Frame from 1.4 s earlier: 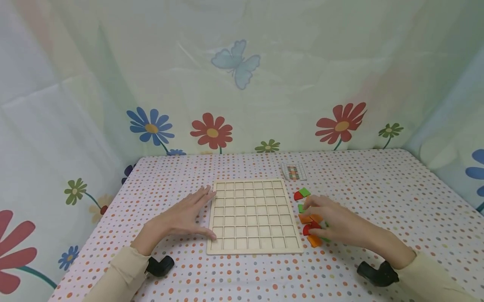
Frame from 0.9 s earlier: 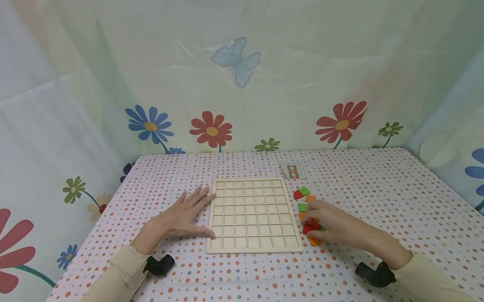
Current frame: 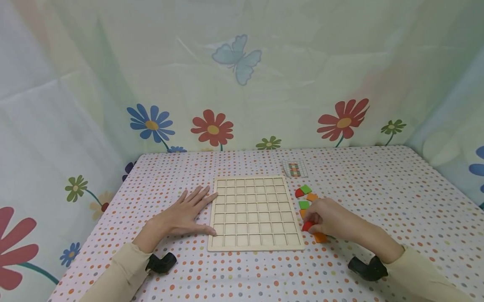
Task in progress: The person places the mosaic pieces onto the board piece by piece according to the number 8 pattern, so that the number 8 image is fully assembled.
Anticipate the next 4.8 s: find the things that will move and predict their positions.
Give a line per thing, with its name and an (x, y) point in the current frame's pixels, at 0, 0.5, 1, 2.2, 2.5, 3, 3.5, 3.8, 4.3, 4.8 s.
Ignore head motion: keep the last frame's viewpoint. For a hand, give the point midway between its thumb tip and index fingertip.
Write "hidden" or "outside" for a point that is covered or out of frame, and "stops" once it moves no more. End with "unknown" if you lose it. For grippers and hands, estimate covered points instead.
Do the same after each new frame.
red quarter-circle mosaic piece: (307, 226) (307, 226) (306, 224) (307, 218) (291, 205) (256, 191) (242, 188) stops
right hand: (316, 230) (315, 231) (314, 229) (314, 223) (300, 209) (266, 191) (252, 187) stops

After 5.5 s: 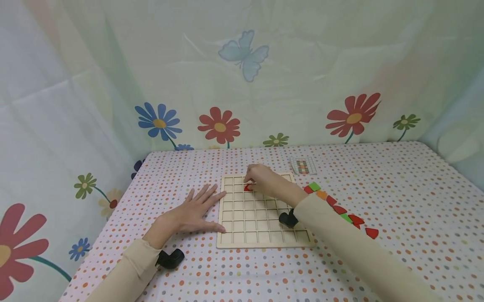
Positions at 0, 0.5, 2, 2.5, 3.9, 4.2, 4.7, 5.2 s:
orange square mosaic piece: (330, 236) (330, 236) (329, 233) (330, 233) (276, 189) (262, 187) (258, 186) (257, 187)
right hand: (257, 188) (288, 217) (337, 238) (336, 239) (286, 187) (272, 183) (267, 184) (266, 185)

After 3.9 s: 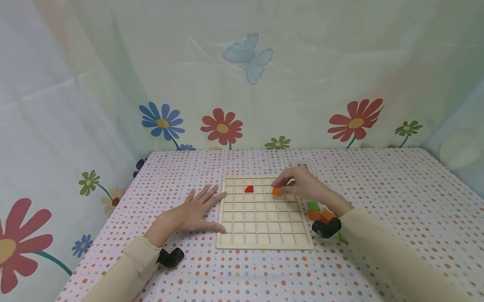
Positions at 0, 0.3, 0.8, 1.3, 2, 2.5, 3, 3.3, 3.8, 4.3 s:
orange square mosaic piece: (277, 191) (263, 188) (259, 188) stops
right hand: (286, 189) (273, 185) (268, 186) (267, 187) (266, 187) (273, 190) (316, 219) (334, 229) stops

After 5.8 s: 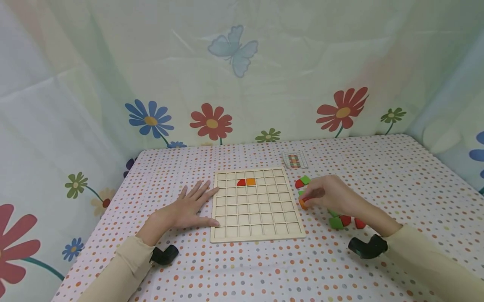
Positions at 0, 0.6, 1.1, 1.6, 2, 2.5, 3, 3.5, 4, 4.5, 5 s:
red quarter-circle mosaic piece: (306, 200) (283, 186) (265, 177) (260, 180) stops
right hand: (312, 203) (290, 187) (275, 177) (269, 179) (268, 179) (267, 179) (267, 179) (268, 179) (269, 181) (285, 193) (339, 222)

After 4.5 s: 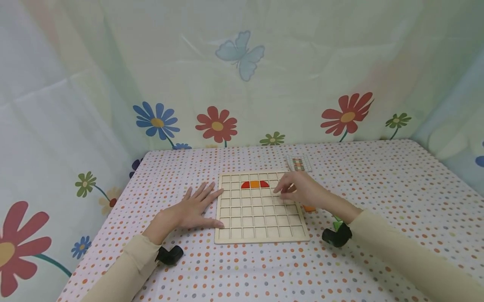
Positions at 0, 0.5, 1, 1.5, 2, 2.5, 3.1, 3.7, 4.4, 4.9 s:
green square mosaic piece: (338, 226) (338, 226) (339, 227) (339, 226) (339, 226) (321, 221) (259, 186) (244, 193) stops
right hand: (289, 196) (343, 225) (348, 228) (347, 228) (345, 229) (329, 223) (269, 187) (253, 192) stops

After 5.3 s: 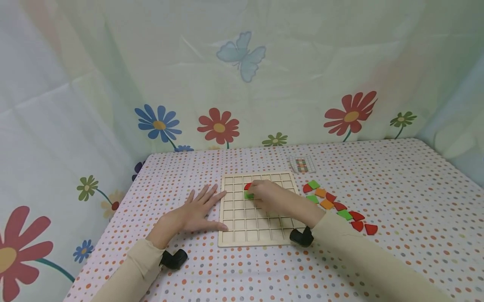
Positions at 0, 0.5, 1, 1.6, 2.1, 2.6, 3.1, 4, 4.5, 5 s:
green square mosaic piece: (345, 216) (345, 216) (345, 216) (345, 217) (346, 217) (348, 218) (348, 218) (276, 192) (271, 193) (269, 193)
right hand: (262, 200) (315, 220) (351, 222) (351, 220) (353, 219) (354, 219) (355, 218) (286, 190) (279, 191) (278, 191)

